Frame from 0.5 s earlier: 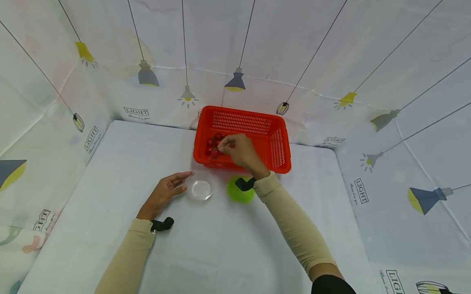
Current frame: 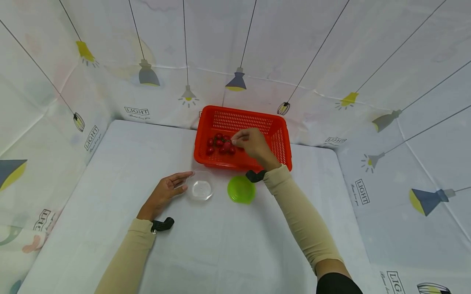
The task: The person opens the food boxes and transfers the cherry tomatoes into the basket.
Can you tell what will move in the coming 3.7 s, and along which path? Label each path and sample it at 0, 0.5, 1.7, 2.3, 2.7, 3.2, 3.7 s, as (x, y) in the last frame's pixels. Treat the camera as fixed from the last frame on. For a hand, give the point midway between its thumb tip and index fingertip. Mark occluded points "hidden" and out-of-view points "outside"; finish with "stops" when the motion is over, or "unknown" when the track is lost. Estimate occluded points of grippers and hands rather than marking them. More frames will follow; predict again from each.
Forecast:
red cherry tomato: (227, 145) (238, 145) (247, 144) (249, 149) stops
right hand: (238, 142) (245, 141) (258, 142) (259, 146) (257, 147) (258, 141) (254, 139)

